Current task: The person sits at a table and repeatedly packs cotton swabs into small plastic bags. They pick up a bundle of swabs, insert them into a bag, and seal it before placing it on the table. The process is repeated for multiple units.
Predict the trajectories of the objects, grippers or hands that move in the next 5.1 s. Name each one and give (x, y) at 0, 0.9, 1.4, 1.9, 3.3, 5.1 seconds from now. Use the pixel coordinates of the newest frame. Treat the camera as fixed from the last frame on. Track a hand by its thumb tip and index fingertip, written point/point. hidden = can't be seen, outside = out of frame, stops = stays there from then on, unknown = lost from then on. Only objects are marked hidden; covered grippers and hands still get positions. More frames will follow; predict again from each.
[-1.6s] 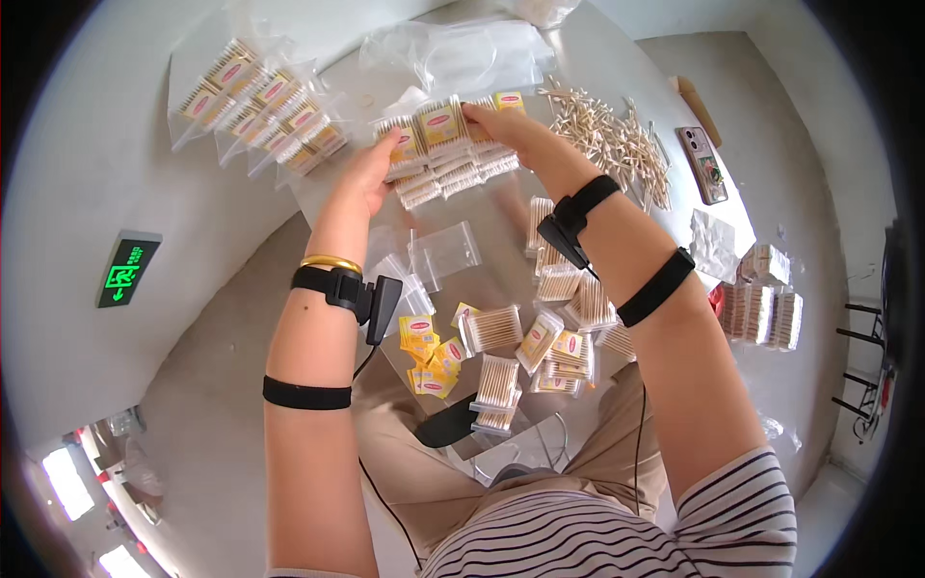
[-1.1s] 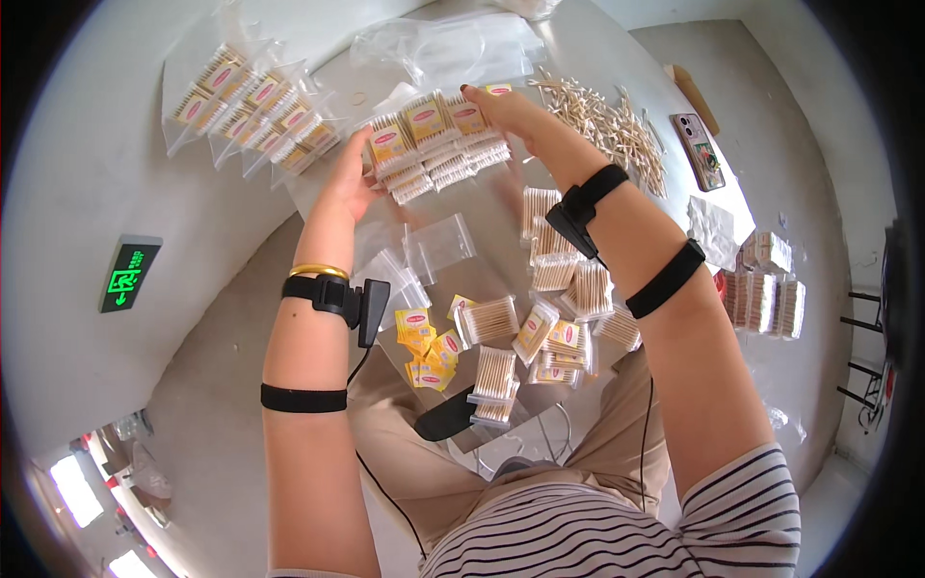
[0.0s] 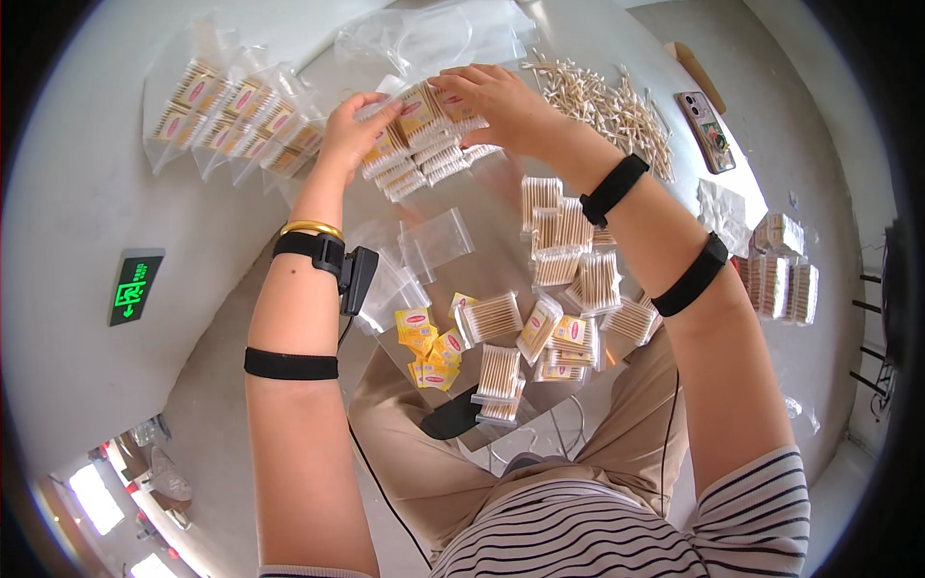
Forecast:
clear bag of cotton swabs with yellow label: (556, 266) (556, 266) (556, 266) (556, 266) (611, 371) (502, 547)
left hand: (405, 101)/(390, 101) (338, 214)/(324, 200) (482, 365)/(476, 351) (516, 317)/(502, 295) (598, 403)/(636, 396) outside/(485, 573)
right hand: (467, 138)/(429, 80) (547, 172)/(545, 110) (608, 366)/(609, 351) (629, 361)/(641, 336) (617, 328)/(630, 295) outside/(550, 559)

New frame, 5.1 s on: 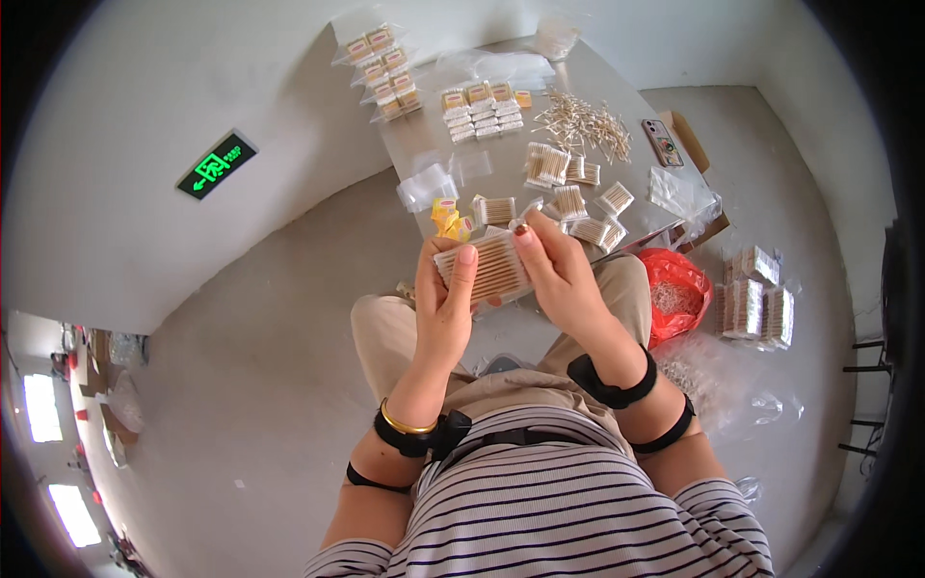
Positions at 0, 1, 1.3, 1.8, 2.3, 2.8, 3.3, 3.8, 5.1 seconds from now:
clear bag of cotton swabs with yellow label: (484, 267) (452, 293) (463, 275) (455, 273) (416, 266) (471, 304) (444, 276) (459, 232) (501, 88)
left hand: (463, 240)/(470, 253) (439, 289)/(459, 296) (414, 310)/(435, 314) (418, 311)/(438, 312) (424, 264)/(408, 251) (480, 335)/(460, 303) (443, 288)/(419, 251) (453, 216)/(474, 215) (379, 263)/(407, 257)
right hand: (518, 229)/(522, 254) (460, 266)/(474, 276) (460, 260)/(475, 265) (458, 257)/(472, 261) (451, 248)/(442, 257) (470, 280)/(457, 267) (475, 280)/(461, 270) (486, 232)/(470, 205) (538, 102)/(543, 111)

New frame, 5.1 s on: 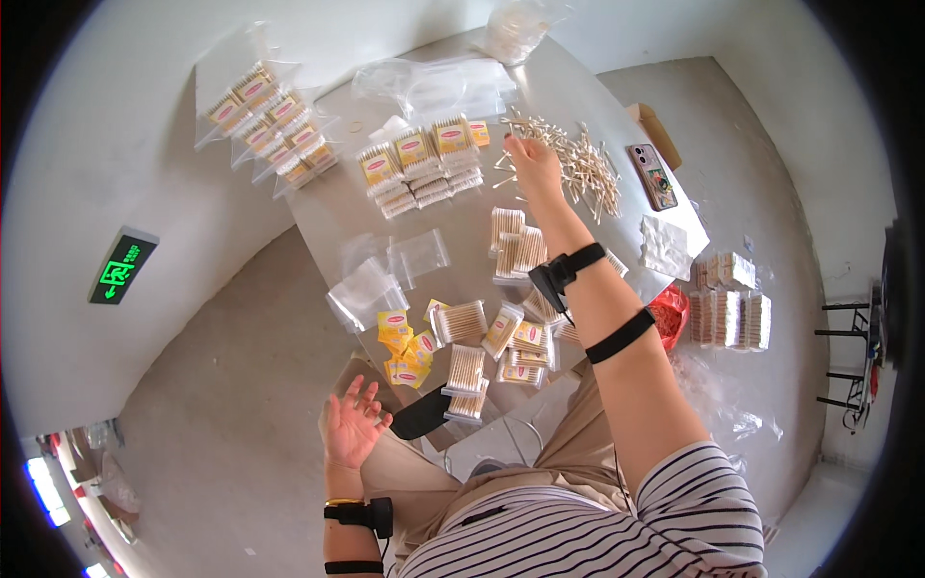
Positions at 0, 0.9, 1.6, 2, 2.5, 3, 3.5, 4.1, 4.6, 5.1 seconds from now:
clear bag of cotton swabs with yellow label: (526, 250) (530, 254) (487, 246) outside hidden hidden hidden hidden hidden hidden
left hand: (330, 395)/(360, 377) (333, 397)/(358, 380) (404, 404)/(390, 369) (514, 485)/(510, 489) outside outside outside outside outside outside
right hand: (502, 141)/(507, 148) (489, 239)/(525, 208) (490, 248)/(490, 221) (537, 458)/(512, 462) outside outside outside outside outside outside

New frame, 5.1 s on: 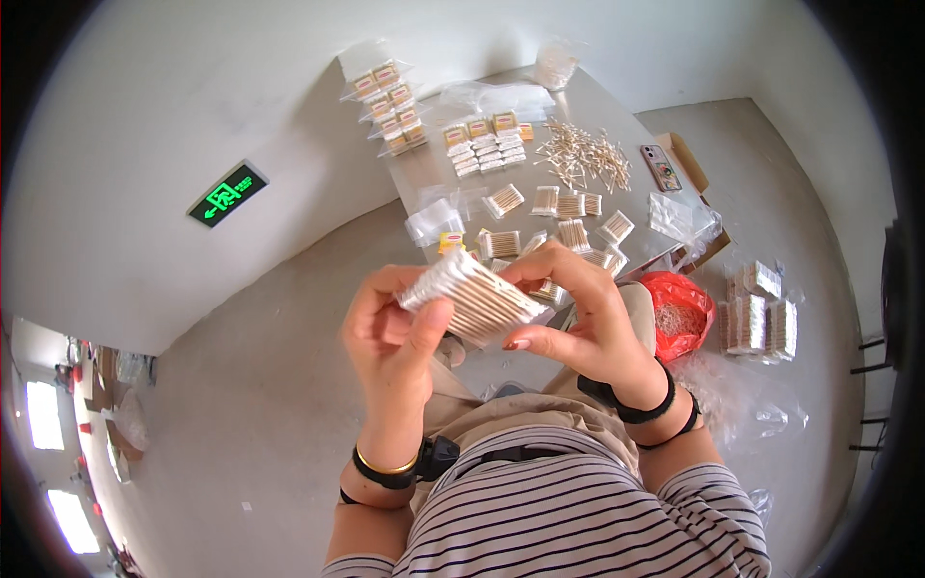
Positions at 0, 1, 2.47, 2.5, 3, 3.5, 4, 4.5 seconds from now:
clear bag of cotton swabs with yellow label: (476, 299) (470, 306) (457, 323) (456, 323) (452, 324) (461, 317) (452, 307) (450, 305)
left hand: (441, 307)/(424, 275) (468, 317)/(454, 277) (449, 321)/(440, 302) (451, 322)/(442, 304) (436, 308)/(434, 300) (452, 305)/(441, 292) (450, 297)/(436, 285) (426, 287)/(432, 283)
right hand: (502, 341)/(509, 288) (520, 260)/(523, 283) (519, 304)/(514, 287) (519, 304)/(513, 285) (517, 310)/(510, 296) (517, 294)/(513, 277) (511, 283)/(511, 264) (515, 284)/(492, 273)

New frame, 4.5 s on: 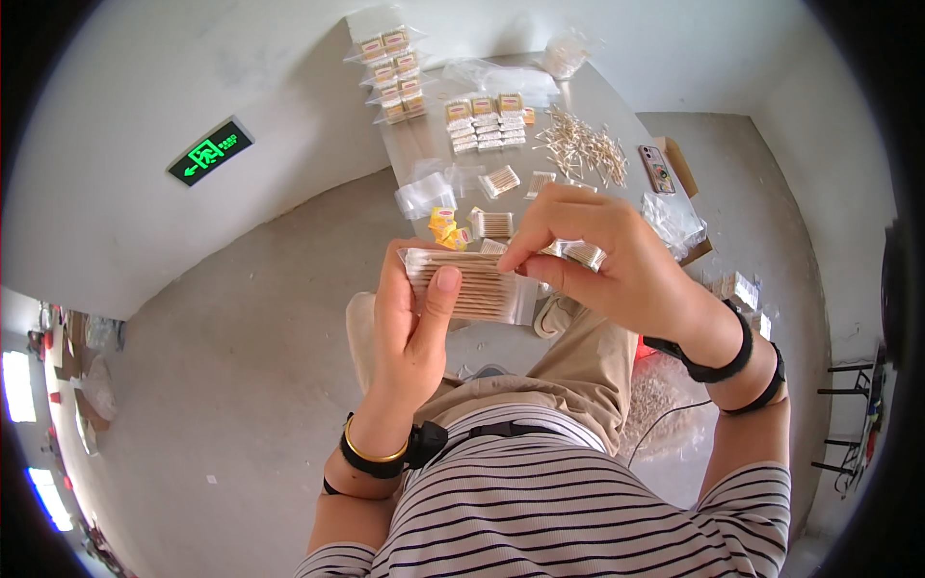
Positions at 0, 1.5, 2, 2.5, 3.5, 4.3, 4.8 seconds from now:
clear bag of cotton swabs with yellow label: (467, 285) (470, 324) (442, 297) (477, 275) (465, 285) (465, 308) (483, 250)
left hand: (444, 263)/(444, 259) (500, 345)/(459, 305) (449, 297)/(422, 269) (444, 260)/(447, 259) (488, 296)/(466, 258) (510, 330)/(505, 298) (470, 296)/(464, 251)
right hand: (538, 269)/(518, 256) (540, 297)/(538, 287) (520, 299)/(509, 274) (513, 225)/(516, 239) (490, 277)/(500, 261) (462, 304)/(495, 285) (517, 200)/(519, 230)

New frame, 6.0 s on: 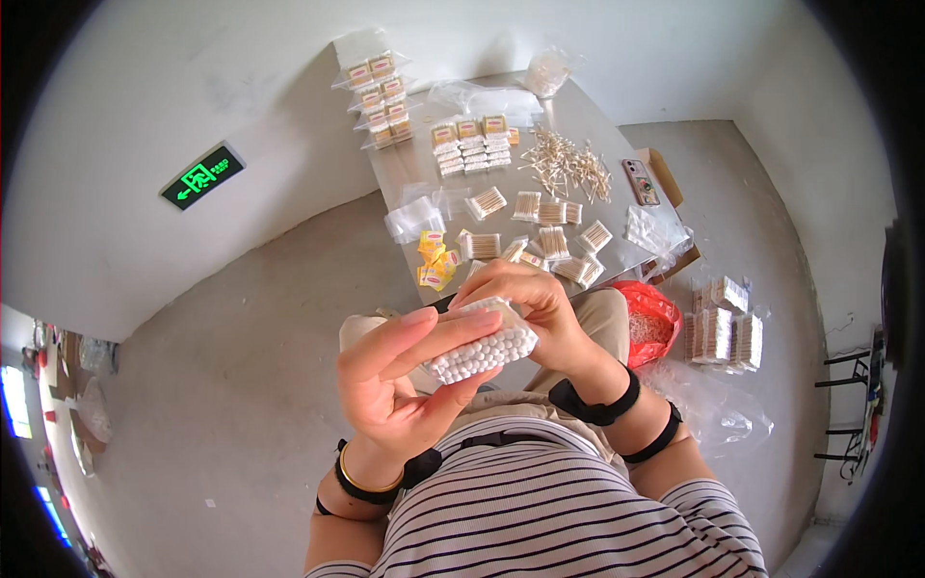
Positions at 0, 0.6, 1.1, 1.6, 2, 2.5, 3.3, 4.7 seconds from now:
clear bag of cotton swabs with yellow label: (483, 342) (491, 340) (492, 349) (492, 343) (491, 343) (487, 343) (460, 305) (447, 301)
left hand: (490, 364)/(423, 303) (497, 370)/(446, 322) (498, 372)/(445, 327) (498, 377)/(430, 320) (500, 383)/(441, 327) (489, 374)/(429, 327) (439, 319)/(414, 289) (396, 294)/(375, 280)
right hand: (477, 321)/(462, 314) (482, 319)/(467, 309) (474, 325)/(460, 318) (478, 316)/(462, 309) (480, 317)/(463, 310) (477, 323)/(462, 316) (488, 334)/(474, 325) (493, 325)/(484, 276)

